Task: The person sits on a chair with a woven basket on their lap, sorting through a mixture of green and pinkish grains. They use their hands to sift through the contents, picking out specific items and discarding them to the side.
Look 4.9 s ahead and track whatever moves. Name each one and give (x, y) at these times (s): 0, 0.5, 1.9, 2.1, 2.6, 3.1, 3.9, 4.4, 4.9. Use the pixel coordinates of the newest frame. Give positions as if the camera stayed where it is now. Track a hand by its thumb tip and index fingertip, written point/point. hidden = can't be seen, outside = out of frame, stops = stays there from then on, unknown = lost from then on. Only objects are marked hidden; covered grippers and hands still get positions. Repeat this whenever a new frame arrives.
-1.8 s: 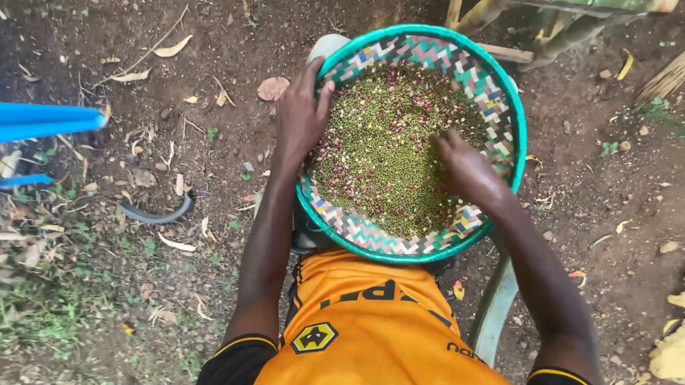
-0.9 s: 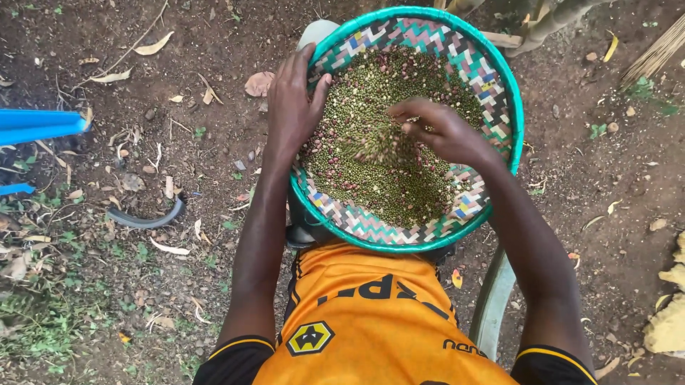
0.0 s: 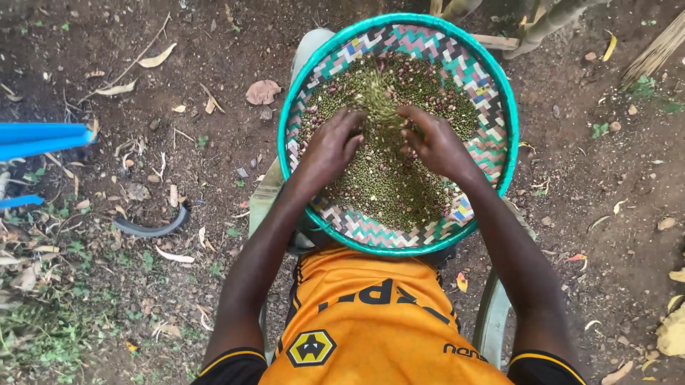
left hand: (359, 143)/(367, 119) (355, 119)/(358, 113) (341, 110)/(376, 108) (345, 112)/(381, 111) (322, 103)/(322, 69) (318, 97)/(324, 71) (321, 103)/(323, 73) (319, 102)/(323, 72) (317, 97)/(324, 72)
right hand: (408, 142)/(398, 115) (399, 137)/(393, 120) (381, 149)/(376, 145) (361, 158)/(354, 153) (395, 113)/(394, 106) (392, 122)/(390, 101) (375, 139)/(378, 131) (375, 155)/(372, 144) (392, 158)/(390, 149)

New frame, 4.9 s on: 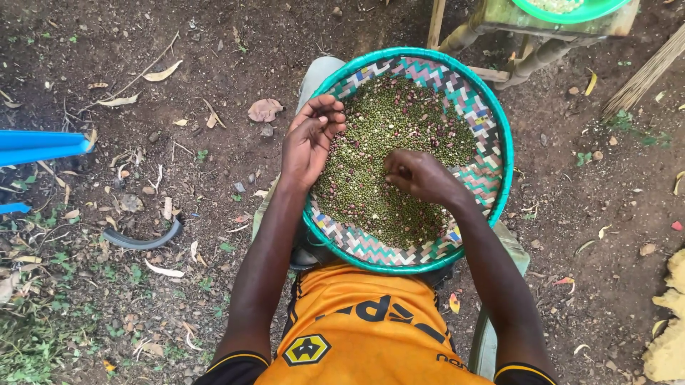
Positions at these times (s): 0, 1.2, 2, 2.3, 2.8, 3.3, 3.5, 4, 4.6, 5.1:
handful of pinkish-red beans: (318, 118) hidden hidden hidden hidden hidden hidden hidden (361, 166) (314, 136)
left hand: (324, 121)/(331, 99) (323, 115)/(332, 99) (323, 114)/(332, 99) (323, 115)/(332, 99) (323, 113)/(331, 99) (322, 113)/(332, 99) (322, 112)/(332, 98) (343, 111)/(352, 102) (364, 154)/(366, 152) (323, 152)/(323, 113)
right hand: (392, 180)/(390, 172) (392, 175)/(390, 166) (405, 150)/(404, 149) (413, 146)/(405, 145) (411, 148)/(403, 142) (387, 171)/(387, 162) (388, 169)/(390, 162) (420, 158)/(415, 154) (408, 173)/(403, 161) (409, 172)/(409, 164)

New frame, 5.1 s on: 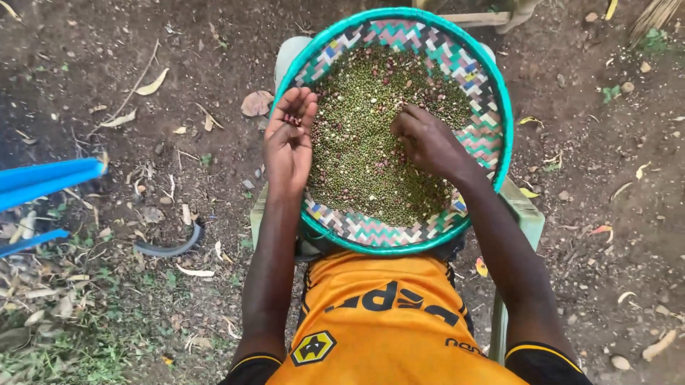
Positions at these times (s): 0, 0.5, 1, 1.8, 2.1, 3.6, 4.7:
handful of pinkish-red beans: (292, 120) (298, 109) (297, 109) (296, 108) (297, 107) (297, 107) hidden
left hand: (306, 135)/(298, 93) (305, 111)/(303, 87) stops
right hand: (403, 142)/(401, 134) (395, 139)/(391, 131) (384, 164)/(384, 161) (387, 158)/(383, 155) (382, 168)/(377, 164) (380, 168)/(374, 161) (380, 158)/(378, 152)

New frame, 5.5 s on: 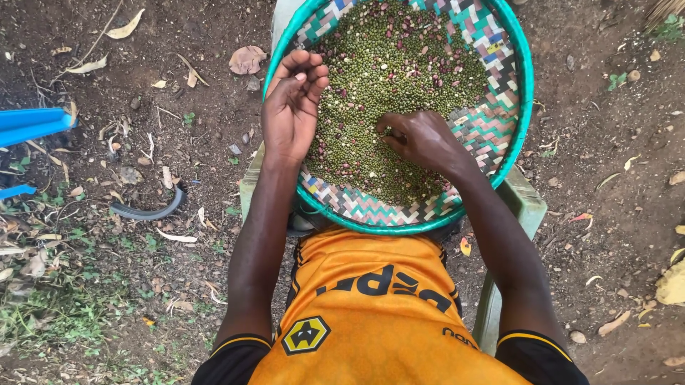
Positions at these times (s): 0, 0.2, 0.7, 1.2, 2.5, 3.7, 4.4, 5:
left hand: (306, 77)/(306, 57) (305, 77)/(305, 57) (305, 77)/(305, 57) (303, 77)/(305, 54) (283, 63)/(303, 52) (282, 57)/(296, 97) (338, 75)/(335, 111) (296, 55)/(313, 90)
right hand: (387, 140)/(379, 131) (384, 140)/(379, 134) (401, 134)/(399, 133) (387, 145)/(381, 136) (388, 135)/(387, 118) (390, 128)/(394, 120) (328, 141)/(326, 138) (292, 131)/(278, 109)

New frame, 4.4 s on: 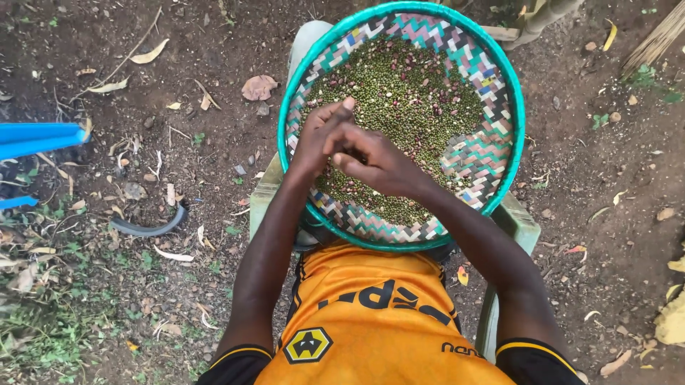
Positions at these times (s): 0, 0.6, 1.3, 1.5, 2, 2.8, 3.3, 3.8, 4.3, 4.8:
left hand: (351, 98)/(346, 130) (315, 80)/(327, 111) (308, 82)/(310, 108) (304, 83)/(307, 108) (306, 82)/(309, 108) (309, 85)/(312, 110) (309, 84)/(312, 110) (312, 84)/(315, 111) (322, 105)/(324, 136) (298, 80)/(305, 109)
right hand: (340, 155)/(338, 153) (310, 143)/(299, 123) (394, 144)/(379, 115) (397, 181)/(377, 168) (403, 107)/(400, 91) (403, 100)/(405, 96) (432, 73)/(430, 71) (405, 102)/(404, 92) (411, 96)/(415, 92) (407, 101)/(405, 95)

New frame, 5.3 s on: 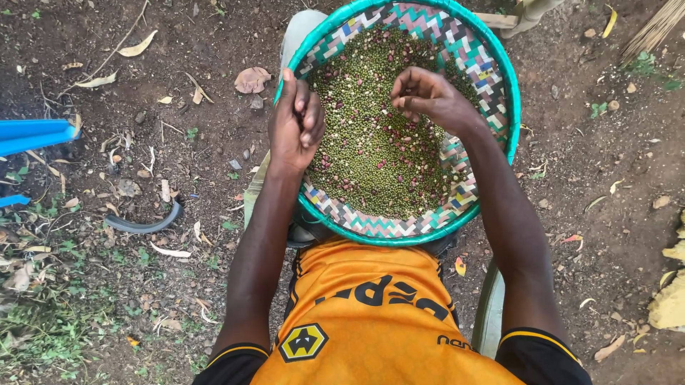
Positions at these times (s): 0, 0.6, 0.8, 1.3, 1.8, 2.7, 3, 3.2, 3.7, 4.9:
right hand: (400, 99)/(398, 94) (392, 105)/(391, 95) (394, 105)/(392, 92) (391, 103)/(395, 100) (387, 116)/(385, 109) (377, 120)/(376, 114) (362, 121)/(358, 110) (362, 120)/(360, 111) (371, 107)/(368, 103) (356, 122)/(354, 117)

